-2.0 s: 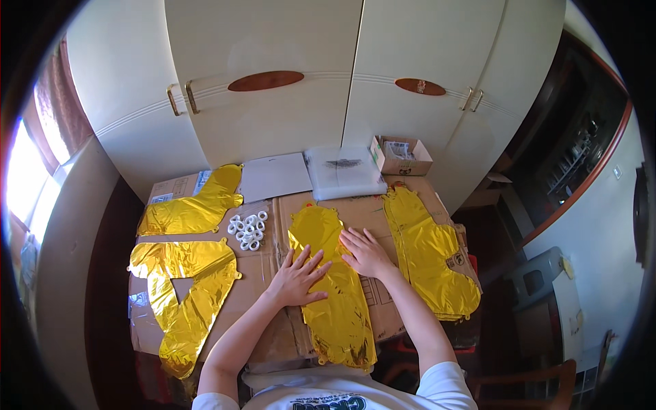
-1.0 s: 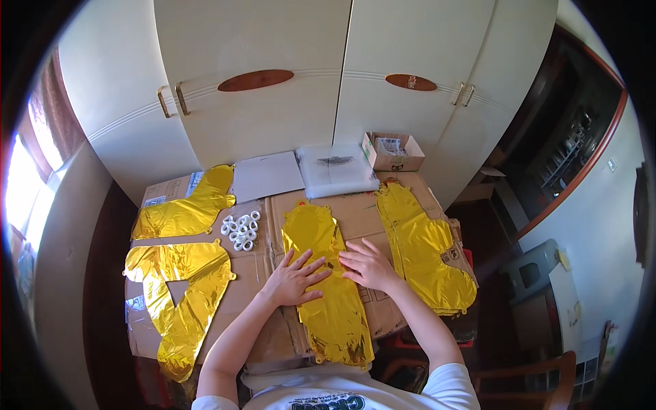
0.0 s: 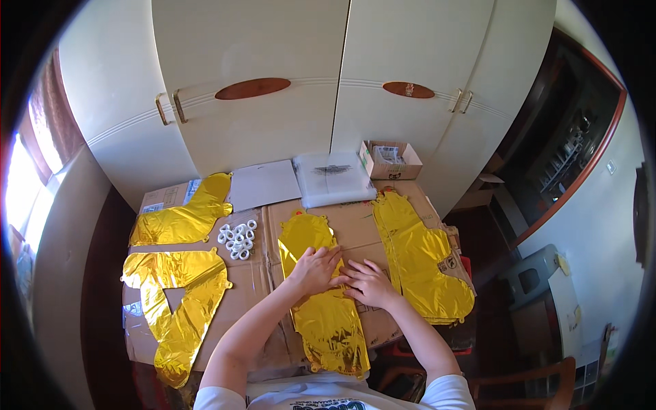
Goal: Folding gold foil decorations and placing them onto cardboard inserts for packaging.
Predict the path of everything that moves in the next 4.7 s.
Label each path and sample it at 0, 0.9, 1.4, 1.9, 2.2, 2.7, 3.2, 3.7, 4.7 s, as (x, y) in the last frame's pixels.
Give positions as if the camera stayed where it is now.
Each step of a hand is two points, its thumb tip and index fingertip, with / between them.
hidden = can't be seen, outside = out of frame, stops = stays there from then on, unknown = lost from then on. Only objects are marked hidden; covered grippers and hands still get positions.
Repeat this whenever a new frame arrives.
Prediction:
left hand: (346, 279)/(338, 251) (340, 267)/(333, 233) (342, 264)/(334, 231) (298, 308)/(298, 278) (296, 325)/(300, 300) (300, 327)/(304, 303) unknown
right hand: (345, 293)/(343, 277) (357, 314)/(351, 303) (364, 326)/(357, 317) (372, 345)/(376, 340) (369, 363)/(363, 364) (362, 358)/(357, 362) (361, 357)/(357, 362) (362, 356)/(359, 361) (373, 353)/(368, 358)

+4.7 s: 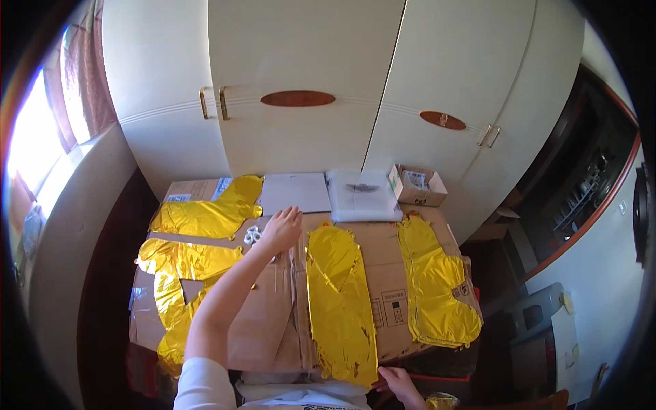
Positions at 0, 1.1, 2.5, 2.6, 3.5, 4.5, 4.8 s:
gold foil balloon: (341, 302) (343, 327) stops
FALL printed cardboard insert: (295, 192) (316, 189) (339, 278) (337, 278) (340, 280) (340, 271) (372, 270)
FALL printed cardboard insert: hidden (315, 188) (339, 277) (337, 277) (339, 277) (331, 257) (274, 192)
left hand: (300, 233)/(300, 213) (288, 175)/(290, 170) (343, 295)/(355, 275) (341, 297)/(353, 279) (340, 304)/(353, 283) (289, 227)/(289, 227) (240, 180)/(239, 181)
right hand: (380, 369)/(373, 374) (409, 337)/(411, 319) (371, 276)/(376, 261) (371, 277)/(376, 261) (367, 278)/(378, 258) (382, 259)/(387, 265) (414, 266)/(416, 269)

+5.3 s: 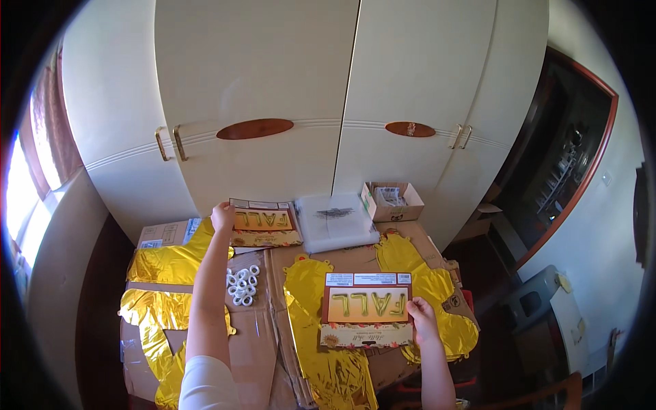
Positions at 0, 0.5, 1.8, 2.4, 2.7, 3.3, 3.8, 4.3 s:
gold foil balloon: (326, 354) (326, 354) (326, 354) (326, 354) (333, 361) (332, 365) (331, 364) (321, 308)
FALL printed cardboard insert: (367, 310) (342, 307) (323, 315) (326, 316) (326, 316) (326, 316) (325, 315) (320, 313)
left hand: (233, 204)/(228, 203) (283, 267)/(273, 244) (307, 327)/(311, 309) (321, 339)/(335, 328) (321, 339)/(335, 329) (320, 339)/(334, 328) (318, 338)/(334, 327) (306, 334)/(321, 321)
right hand: (409, 300)/(409, 302) (383, 293)/(383, 294) (354, 311)/(359, 295) (372, 372)/(361, 350) (376, 394)/(360, 380) (360, 374)/(352, 371) (360, 370)/(352, 368) (341, 311)/(347, 312)

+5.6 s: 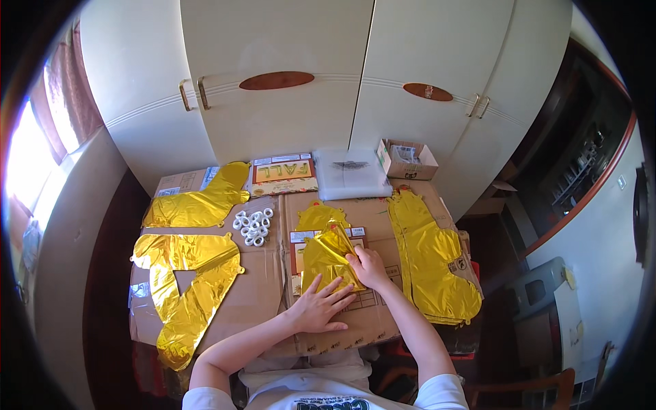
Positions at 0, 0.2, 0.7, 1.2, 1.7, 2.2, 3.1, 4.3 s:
right hand: (346, 255)/(357, 258) (344, 260)/(354, 255) (348, 275)/(355, 234) (355, 281)/(352, 267) (369, 298)/(367, 286) (342, 259)/(338, 243) (335, 264)/(326, 252) unknown

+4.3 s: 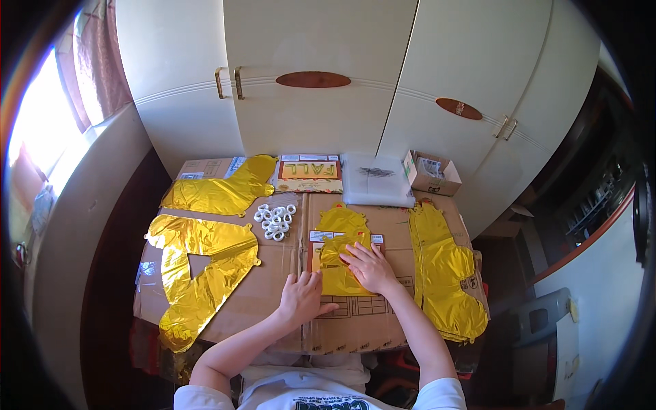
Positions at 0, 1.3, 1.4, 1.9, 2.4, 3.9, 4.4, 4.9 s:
left hand: (337, 307)/(319, 273) (366, 316)/(374, 292) (368, 315)/(374, 290) (370, 309)/(368, 283) (370, 306)/(373, 272) (376, 288)/(361, 254) (366, 279)/(359, 253) (361, 277)/(348, 249)

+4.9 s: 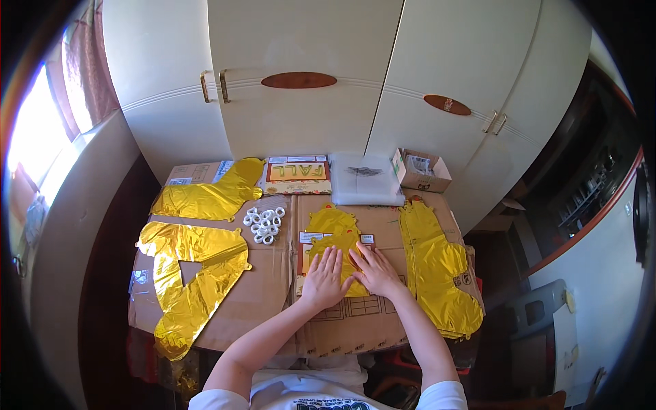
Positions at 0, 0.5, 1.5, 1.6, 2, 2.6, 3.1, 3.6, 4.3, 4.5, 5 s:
gold foil balloon: (335, 251) (336, 252) (334, 255) (335, 255) (334, 255) (339, 252) (331, 253) (333, 267) (337, 286) stops
FALL printed cardboard insert: (336, 262) (336, 262) (336, 262) (336, 262) (336, 262) (342, 260) (397, 212) (417, 247) stops
left hand: (353, 278)/(338, 250) (327, 275)/(317, 248) (313, 297)/(309, 278) (314, 294)/(309, 277) (349, 323)/(344, 286) (354, 329)/(353, 289) (353, 328)/(350, 288) unknown

